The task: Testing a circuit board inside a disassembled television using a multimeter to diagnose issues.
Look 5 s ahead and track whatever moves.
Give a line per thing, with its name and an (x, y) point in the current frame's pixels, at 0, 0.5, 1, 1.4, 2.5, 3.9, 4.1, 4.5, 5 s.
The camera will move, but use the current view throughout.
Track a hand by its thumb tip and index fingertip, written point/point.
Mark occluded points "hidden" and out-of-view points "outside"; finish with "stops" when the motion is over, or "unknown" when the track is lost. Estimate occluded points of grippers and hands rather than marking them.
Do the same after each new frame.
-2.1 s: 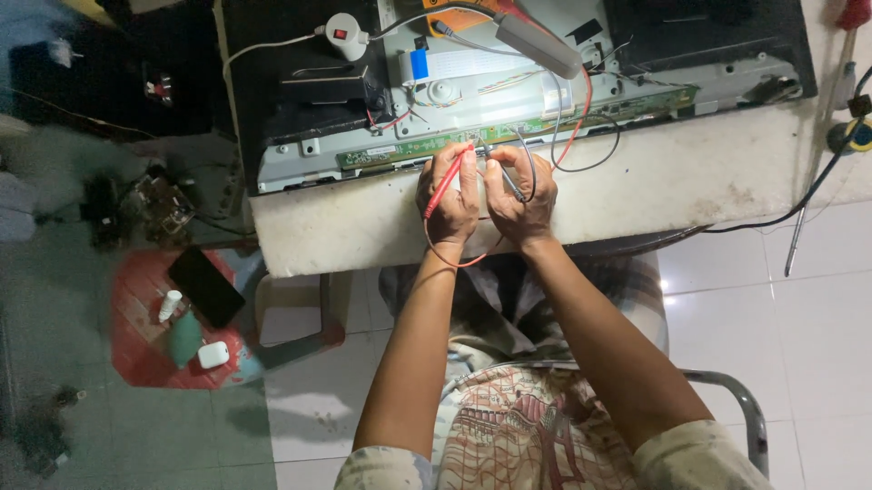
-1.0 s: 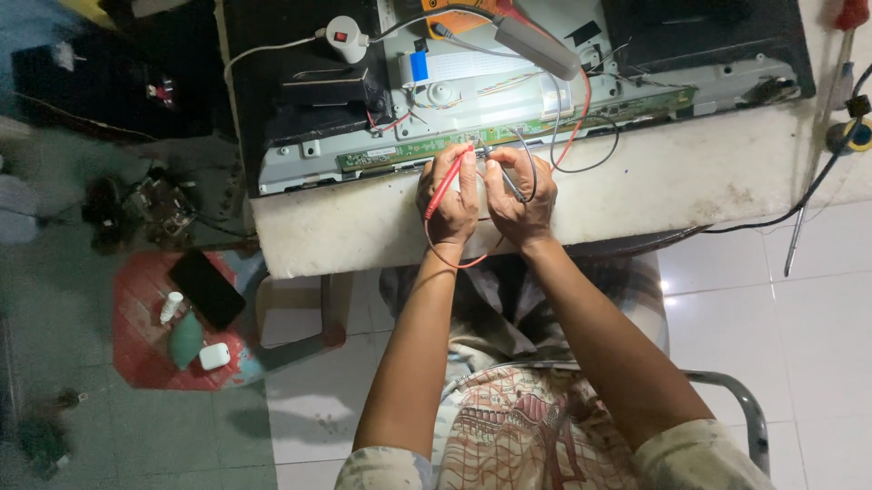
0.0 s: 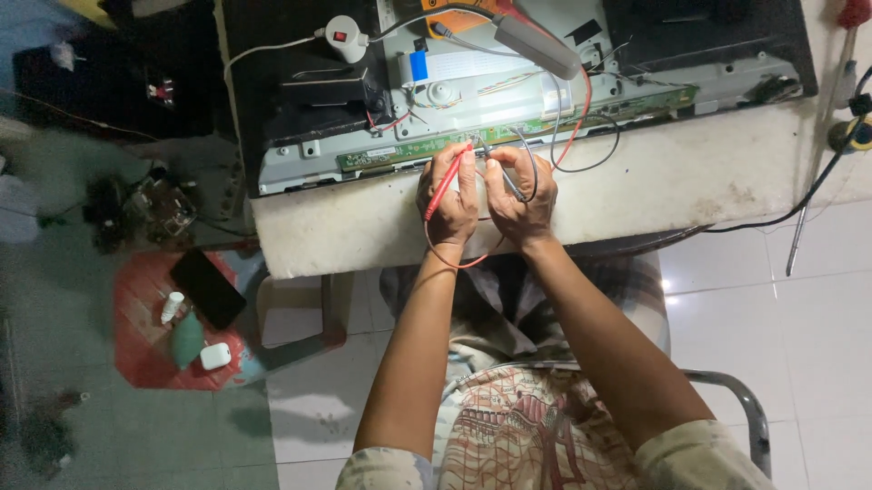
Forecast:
black multimeter probe: (508, 180) (509, 179) (508, 179) (508, 179) (509, 179) (717, 136) (726, 141) (743, 151) (676, 189)
right hand: (492, 162)/(493, 156) (491, 160)/(493, 155) (491, 161)/(492, 156) (491, 160)/(492, 155) (490, 159)/(490, 155) (706, 119)/(693, 97) outside/(865, 63) (721, 129)/(704, 116) (669, 161)/(662, 157)

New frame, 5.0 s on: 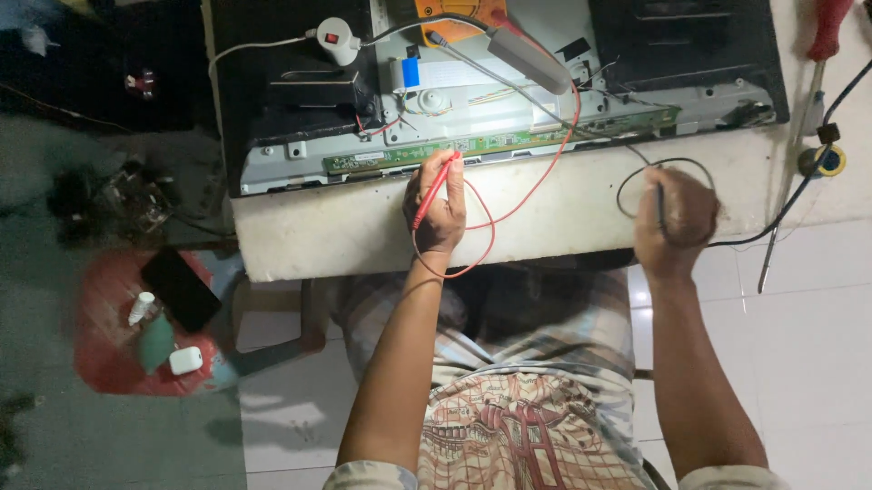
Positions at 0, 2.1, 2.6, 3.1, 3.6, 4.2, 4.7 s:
red multimeter probe: (435, 189) (436, 191) (437, 185) (447, 189) (457, 177) stops
black multimeter probe: (659, 204) hidden (607, 166) (546, 171) (540, 169) stops
left hand: (455, 163)/(452, 154) (457, 164)/(454, 155) (457, 159)/(454, 150) (472, 161)/(470, 148) (479, 154)/(473, 139) (477, 156)/(476, 145) (483, 155)/(480, 145)

